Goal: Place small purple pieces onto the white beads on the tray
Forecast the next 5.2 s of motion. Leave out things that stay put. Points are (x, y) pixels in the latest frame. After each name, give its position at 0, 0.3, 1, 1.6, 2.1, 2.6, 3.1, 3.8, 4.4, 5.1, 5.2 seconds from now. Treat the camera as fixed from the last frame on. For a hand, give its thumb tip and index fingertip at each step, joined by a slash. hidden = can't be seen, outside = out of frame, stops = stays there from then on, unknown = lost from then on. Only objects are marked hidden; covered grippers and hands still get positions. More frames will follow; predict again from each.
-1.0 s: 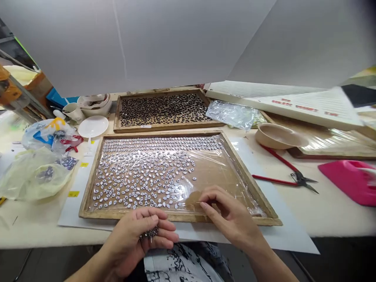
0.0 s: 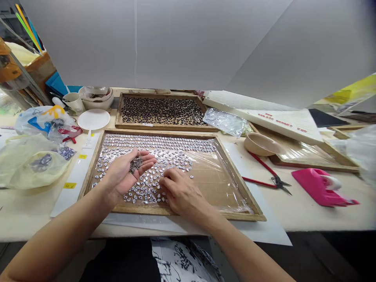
bunch of small dark metallic pieces: (136, 164) (138, 165) (145, 178) (149, 180) (143, 174) (144, 175) (146, 176) (148, 177) (149, 181) (146, 176) (147, 176)
left hand: (138, 149)/(147, 153) (140, 150)/(148, 154) (155, 164)/(163, 173) (159, 169)/(167, 176) (154, 165)/(160, 166) (153, 166)/(159, 168) (151, 161)/(161, 169) (155, 167)/(161, 167) (162, 173)/(166, 174) (154, 171)/(160, 168) (155, 170)/(160, 168)
right hand: (166, 187)/(163, 191) (166, 188)/(162, 191) (174, 171)/(167, 171) (161, 168)/(160, 171) (168, 186)/(169, 194) (167, 184)/(167, 192) (176, 173)/(168, 173) (161, 171)/(156, 174) (165, 168)/(163, 171) (172, 183)/(171, 189) (171, 184)/(172, 189)

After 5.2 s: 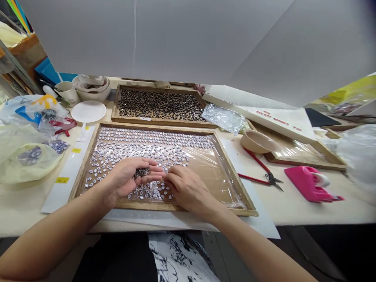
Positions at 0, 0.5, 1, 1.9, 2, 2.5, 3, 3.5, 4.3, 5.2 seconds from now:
bunch of small dark metallic pieces: (142, 172) (142, 172) (143, 174) (144, 176) (144, 176) (143, 174) (143, 175) (145, 178) (143, 175) (144, 175)
left hand: (151, 166)/(156, 163) (152, 163)/(158, 164) (150, 168)/(156, 164) (155, 167)/(159, 170) (155, 167)/(159, 168) (153, 165)/(157, 166) (153, 165)/(157, 167) (158, 171)/(161, 174) (153, 169)/(159, 168) (150, 163)/(155, 165)
right hand: (167, 179)/(167, 185) (178, 171)/(168, 168) (155, 167)/(149, 167) (159, 164)/(158, 168) (162, 163)/(161, 167) (175, 176)/(173, 181) (173, 177)/(172, 183) (161, 167)/(157, 169) (177, 175)/(174, 181) (157, 171)/(150, 169)

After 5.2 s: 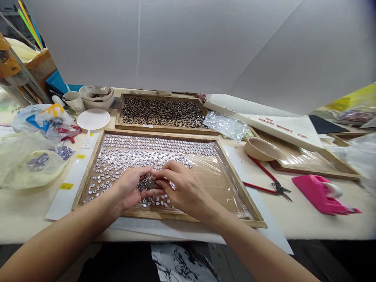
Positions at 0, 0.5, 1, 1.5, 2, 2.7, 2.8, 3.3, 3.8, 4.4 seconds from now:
left hand: (153, 170)/(158, 173) (153, 170)/(157, 172) (152, 167)/(157, 171) (152, 168)/(160, 174) (152, 167)/(159, 172) (157, 178)/(164, 177) (158, 178)/(164, 177) (159, 178)/(163, 177) (157, 176)/(164, 176) (158, 179)/(164, 174)
right hand: (161, 179)/(153, 177) (161, 175)/(154, 177) (160, 176)/(150, 176) (163, 174)/(159, 177) (163, 174)/(159, 177) (186, 188)/(181, 191) (186, 187)/(181, 191) (186, 186)/(180, 191) (184, 178)/(176, 178) (163, 175)/(159, 179)

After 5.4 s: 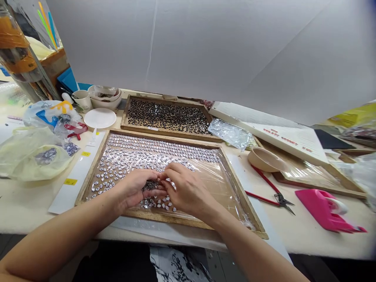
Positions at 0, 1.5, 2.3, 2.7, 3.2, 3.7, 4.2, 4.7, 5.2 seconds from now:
bunch of small dark metallic pieces: (151, 185) (148, 176) (148, 178) (148, 180) stops
left hand: (161, 179)/(167, 178) (157, 171)/(161, 167) (155, 166)/(161, 168) (157, 169)/(162, 171) (156, 168)/(162, 170) (157, 167)/(161, 170) (156, 167)/(162, 170) stops
right hand: (164, 179)/(162, 183) (167, 201)/(165, 207) (176, 188)/(169, 187) (160, 168)/(156, 168) (163, 172)/(160, 176) (159, 172)/(155, 175) (177, 189)/(172, 192) (167, 198)/(167, 203) (165, 200)/(165, 203)

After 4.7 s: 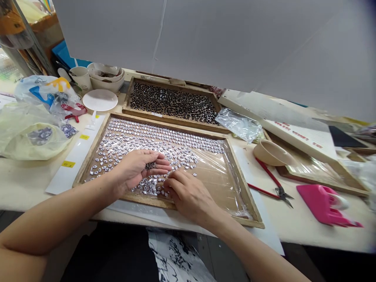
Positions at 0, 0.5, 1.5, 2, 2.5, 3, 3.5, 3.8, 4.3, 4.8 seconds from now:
left hand: (160, 155)/(166, 159) (160, 155)/(165, 159) (164, 158)/(169, 163) (159, 163)/(165, 160) (160, 161)/(165, 158) (156, 150)/(167, 158) (160, 155)/(165, 159) (162, 166)/(167, 160) (161, 161)/(167, 160) (161, 159)/(168, 161)
right hand: (167, 185)/(166, 190) (164, 186)/(164, 189) (181, 165)/(179, 168) (174, 181)/(173, 186) (172, 183)/(171, 186) (171, 160)/(162, 161) (168, 160)/(163, 163) (187, 176)/(182, 178) (181, 181)/(178, 185) (184, 180)/(177, 181)

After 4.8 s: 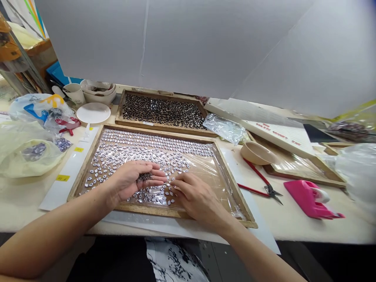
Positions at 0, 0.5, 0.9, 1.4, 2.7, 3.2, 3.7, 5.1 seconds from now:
left hand: (154, 167)/(160, 168) (149, 161)/(154, 164) (152, 163)/(157, 166) (156, 168)/(158, 170) (153, 164)/(154, 166) stops
right hand: (177, 186)/(171, 188) (154, 170)/(148, 169) (158, 168)/(153, 172) (159, 165)/(156, 167) (158, 165)/(157, 167) (158, 166)/(155, 167) (159, 167)/(156, 169) (170, 189)/(166, 193)

